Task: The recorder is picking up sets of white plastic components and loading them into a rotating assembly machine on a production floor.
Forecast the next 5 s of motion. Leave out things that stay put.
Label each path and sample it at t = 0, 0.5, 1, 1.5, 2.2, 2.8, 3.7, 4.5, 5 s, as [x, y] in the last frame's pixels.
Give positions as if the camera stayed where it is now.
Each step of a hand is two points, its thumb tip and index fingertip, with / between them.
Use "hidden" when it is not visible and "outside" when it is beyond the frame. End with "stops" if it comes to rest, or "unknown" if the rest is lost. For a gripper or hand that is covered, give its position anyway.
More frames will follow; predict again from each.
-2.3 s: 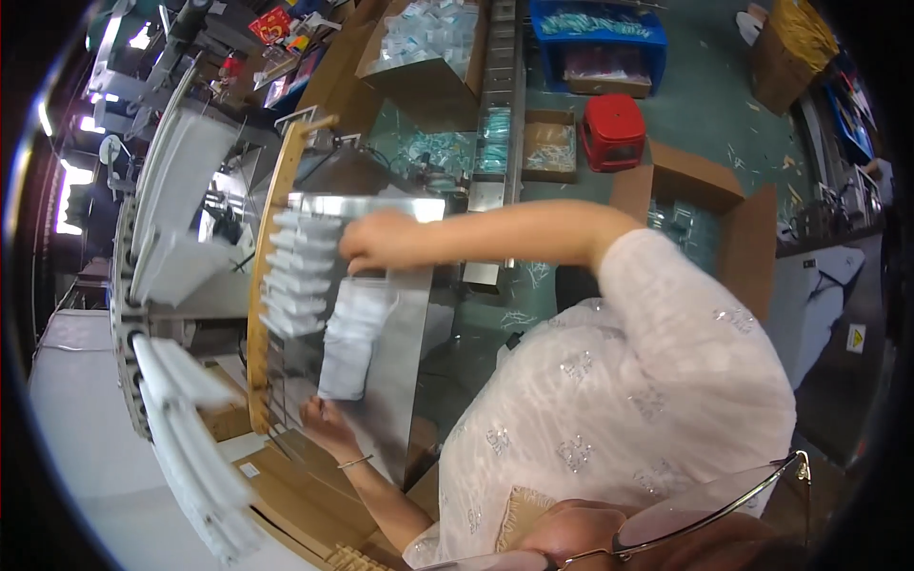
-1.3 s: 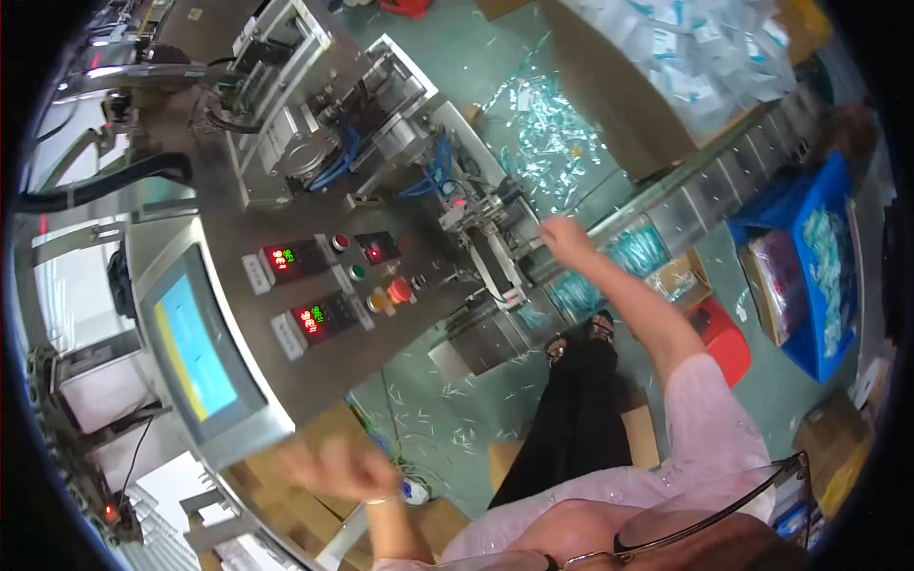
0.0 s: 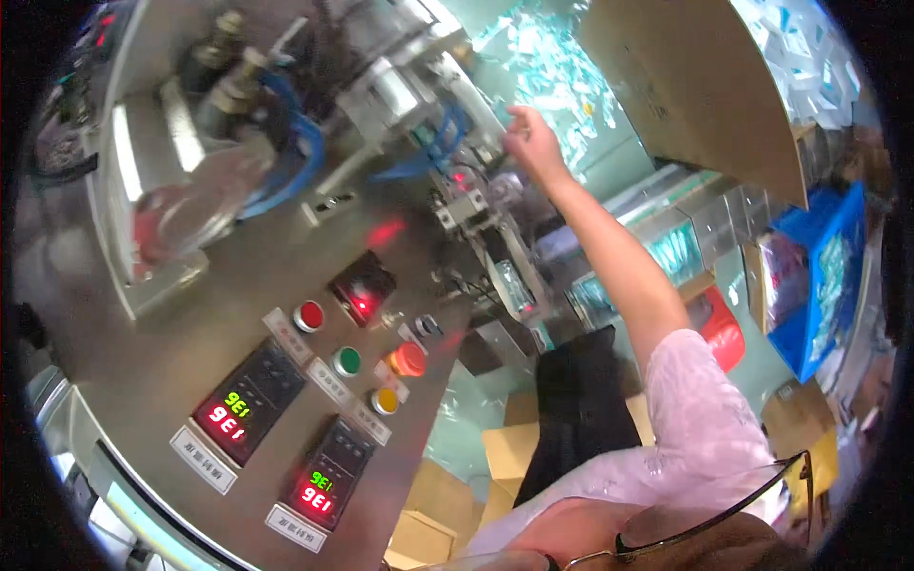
left hand: [285, 520]/[248, 504] outside outside/[278, 565] outside outside outside outside outside outside
right hand: [507, 139]/[513, 120] [615, 351]/[616, 333] [556, 342]/[548, 334] [731, 304]/[742, 299] [715, 321]/[737, 308] [576, 484]/[581, 478] outside outside outside

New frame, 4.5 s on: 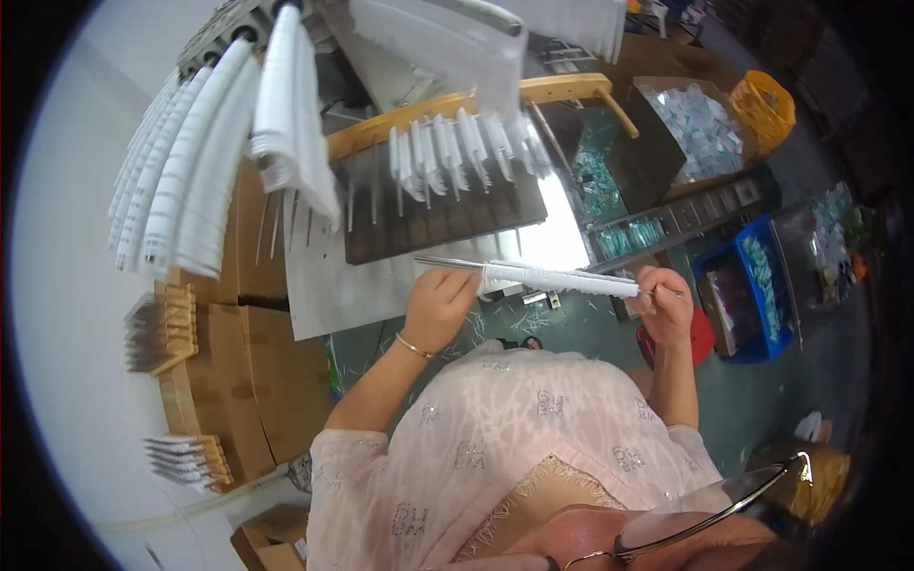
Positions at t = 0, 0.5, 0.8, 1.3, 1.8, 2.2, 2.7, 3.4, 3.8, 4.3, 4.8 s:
thin metal transfer rod: [550, 277] [476, 303] [473, 314] [437, 316] [425, 303] [491, 319] [425, 264] [523, 347] [605, 310] [691, 133] [742, 163]
set of white plastic components: [560, 281] [515, 316] [479, 332] [431, 321] [417, 305] [484, 326] [451, 243] [515, 353] [594, 323] [692, 122] [739, 178]
left hand: [472, 297]/[476, 277] [374, 257]/[380, 257] [391, 277]/[387, 291] [427, 135]/[443, 132] [427, 174]/[417, 137] [425, 179]/[414, 136] [426, 171]/[411, 120] [422, 266]/[441, 232] [490, 314]/[485, 329] [683, 208]/[691, 211] [673, 91]/[673, 64]
right hand: [663, 288]/[644, 286] [612, 355]/[595, 349] [573, 407]/[556, 390] [487, 430]/[481, 417] [465, 407]/[461, 393] [516, 446]/[516, 427] [467, 361]/[463, 346] [627, 440]/[629, 430] [716, 291]/[719, 273] [673, 232]/[685, 215] [807, 224]/[799, 219]

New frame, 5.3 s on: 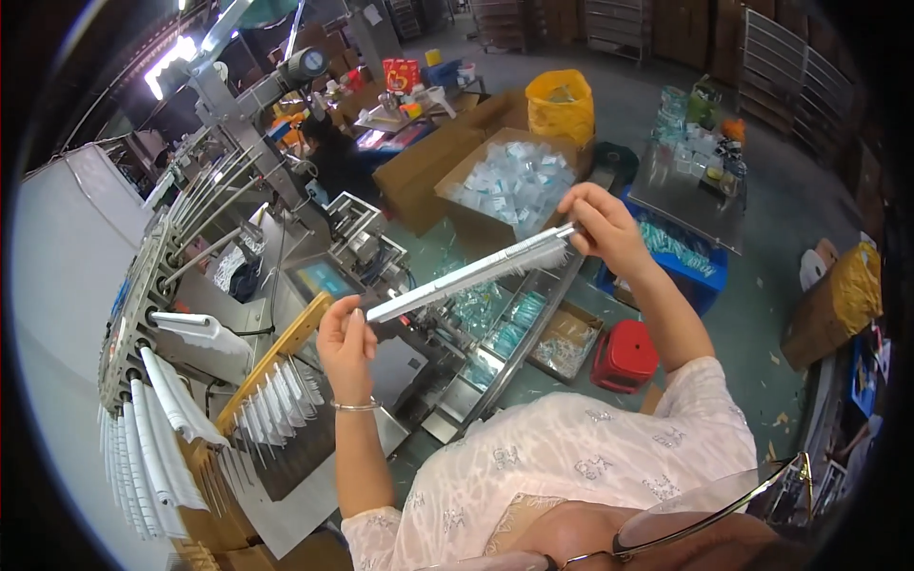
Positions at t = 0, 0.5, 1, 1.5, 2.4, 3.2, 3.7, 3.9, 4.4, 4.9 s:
thin metal transfer rod: [471, 271] [426, 266] [346, 182] [237, 230] [252, 213] [253, 216] [318, 190] [389, 169] [312, 395] [325, 402]
set of white plastic components: [474, 276] [428, 286] [354, 204] [238, 256] [230, 247] [230, 250] [228, 250] [228, 250] [228, 250] [226, 261]
left hand: [360, 312]/[364, 300] [325, 313]/[322, 300] [246, 240]/[240, 215] [365, 341]/[350, 316] [319, 482]/[320, 475] [329, 480]/[329, 474] [335, 478]/[336, 471] [335, 478]/[335, 471] [307, 462]/[288, 438] [319, 469]/[300, 447]
right hand: [578, 203]/[567, 210] [545, 188]/[531, 205] [492, 118]/[458, 134] [292, 180]/[283, 192] [307, 162]/[304, 189] [307, 166]/[303, 194] [393, 128]/[376, 159] [528, 115]/[506, 144] [302, 235]/[298, 237] [283, 234]/[289, 231]

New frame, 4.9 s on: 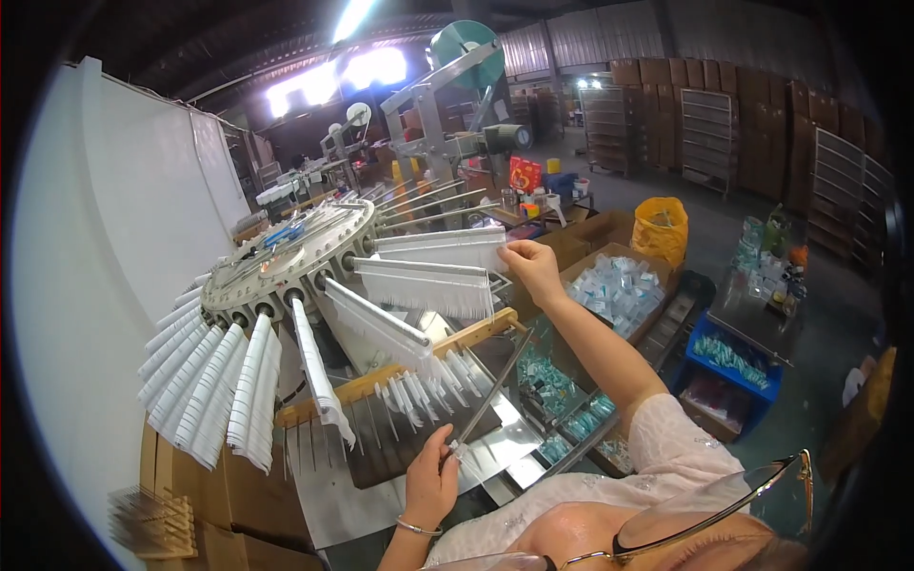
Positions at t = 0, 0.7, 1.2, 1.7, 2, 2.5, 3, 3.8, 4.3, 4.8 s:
thin metal transfer rod: [494, 391] [498, 393] [501, 394] [502, 397] [502, 392] [501, 384] [551, 370] [478, 476] [429, 470] [457, 480]
set of white plastic components: [443, 251] [441, 266] [437, 277] [438, 278] [439, 278] [435, 263] stops
right hand: [503, 250]/[502, 252] [510, 270]/[506, 270] [503, 280]/[501, 280] [503, 281]/[502, 283] [506, 283]/[507, 287] [545, 345]/[541, 350] [611, 408]/[615, 400] [538, 551]/[526, 530] [473, 523]/[464, 510] [511, 536]/[500, 525]

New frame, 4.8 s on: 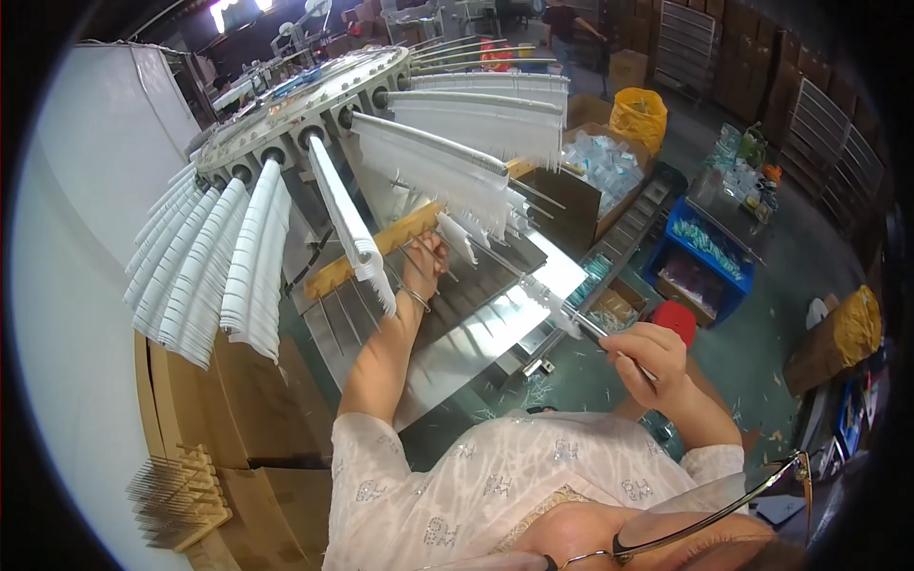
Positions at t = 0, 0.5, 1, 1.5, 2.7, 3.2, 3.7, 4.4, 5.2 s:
thin metal transfer rod: [557, 301] [561, 301] [565, 303] [554, 295] [536, 287] [541, 288] [577, 299] [589, 295] [604, 300]
set of white plastic components: [457, 237] [461, 241] [462, 243] [461, 241] [493, 263] [500, 267] [587, 317] [583, 298] [604, 304]
left hand: [431, 230]/[438, 237] [444, 226]/[451, 229] [445, 232]/[444, 235] [440, 230]/[444, 231] [439, 222]/[440, 223] [448, 236]/[447, 244] [451, 254]/[440, 244] [485, 261]/[489, 248] [522, 289]/[526, 242]
right hand: [622, 353]/[614, 340] [617, 343]/[606, 332] [613, 346]/[606, 334] [601, 339]/[596, 325] [577, 330]/[572, 313] [581, 334]/[577, 317] [643, 364]/[635, 353] [656, 359]/[644, 350] [695, 335]/[690, 331]

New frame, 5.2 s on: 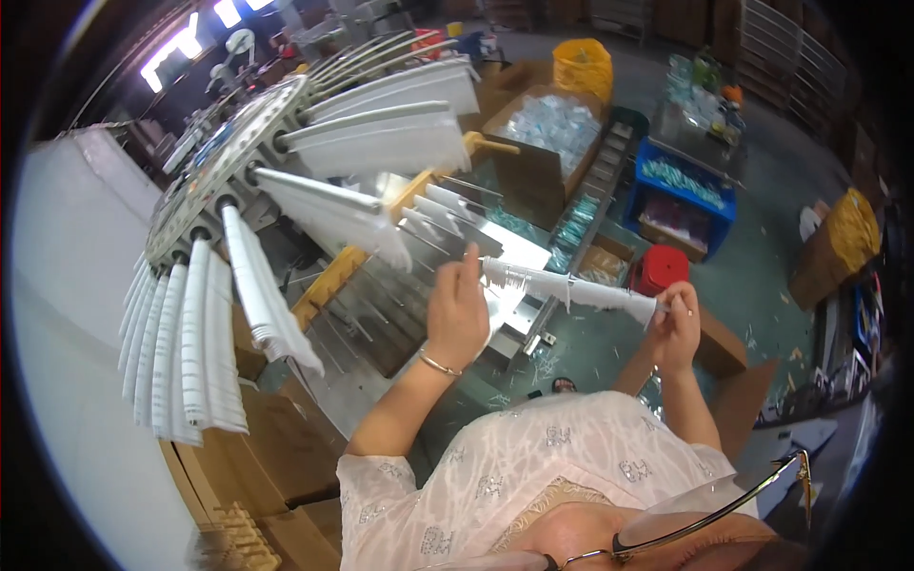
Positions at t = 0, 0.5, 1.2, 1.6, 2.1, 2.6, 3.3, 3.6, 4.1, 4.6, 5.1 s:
thin metal transfer rod: [571, 281] [596, 239] [556, 96] [598, 97] [590, 96] [568, 88] [570, 98] [564, 100] [555, 94] [537, 38] [465, 41]
set of white plastic components: [568, 290] [603, 245] [557, 104] [601, 107] [595, 108] [573, 98] [575, 109] [575, 109] [561, 103] [541, 53] [466, 61]
left hand: [483, 289]/[471, 243] [528, 283]/[530, 302] [609, 161]/[609, 164] [527, 104]/[528, 98] [520, 119]/[515, 111] [504, 114]/[496, 102] [536, 88]/[531, 72] [586, 98]/[582, 89] [482, 96]/[470, 86] [459, 57]/[456, 42] [534, 117]/[524, 79]
right hand: [680, 294]/[674, 291] [660, 174]/[656, 169] [618, 129]/[610, 127] [655, 88]/[649, 91] [642, 70]/[637, 73] [615, 60]/[612, 65] [616, 76]/[608, 76] [614, 81]/[606, 81] [623, 72]/[617, 68] [614, 32]/[601, 36] [530, 25]/[515, 29]

